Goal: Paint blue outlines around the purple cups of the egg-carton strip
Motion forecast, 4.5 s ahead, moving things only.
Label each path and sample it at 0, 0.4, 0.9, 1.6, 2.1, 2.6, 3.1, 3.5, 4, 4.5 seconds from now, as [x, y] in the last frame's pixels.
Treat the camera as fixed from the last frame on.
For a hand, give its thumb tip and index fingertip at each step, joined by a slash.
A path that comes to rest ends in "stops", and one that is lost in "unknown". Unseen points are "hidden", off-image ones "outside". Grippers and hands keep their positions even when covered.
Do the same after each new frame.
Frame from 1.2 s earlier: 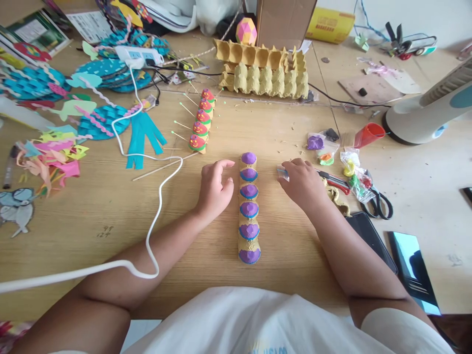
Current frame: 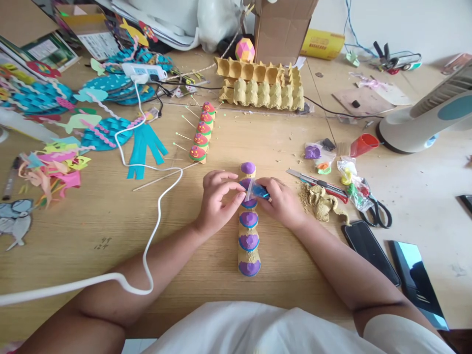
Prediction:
small plastic bag of blue clay: [257, 191] [255, 193] [254, 193] [253, 196] [250, 187] [250, 188] [254, 190] [253, 195] [255, 196] [256, 201]
thin blue stick: hidden [263, 201] [265, 202] [264, 208] [261, 212] [258, 215] [262, 222] hidden hidden hidden
left hand: [242, 191]/[242, 191] [243, 193]/[244, 194] [242, 190]/[242, 197] [243, 195]/[246, 197] [247, 200]/[247, 203] [246, 201]/[249, 205] [242, 201]/[240, 206] [239, 196]/[240, 197] [239, 193]/[238, 192] [248, 203]/[249, 196]
right hand: [256, 196]/[253, 185] [255, 197]/[250, 187] [256, 197]/[249, 187] [258, 199]/[246, 189] [247, 208]/[255, 202] [253, 207]/[254, 203] [252, 210]/[256, 209] [251, 213]/[252, 181] [254, 206]/[251, 192] [256, 208]/[252, 195]

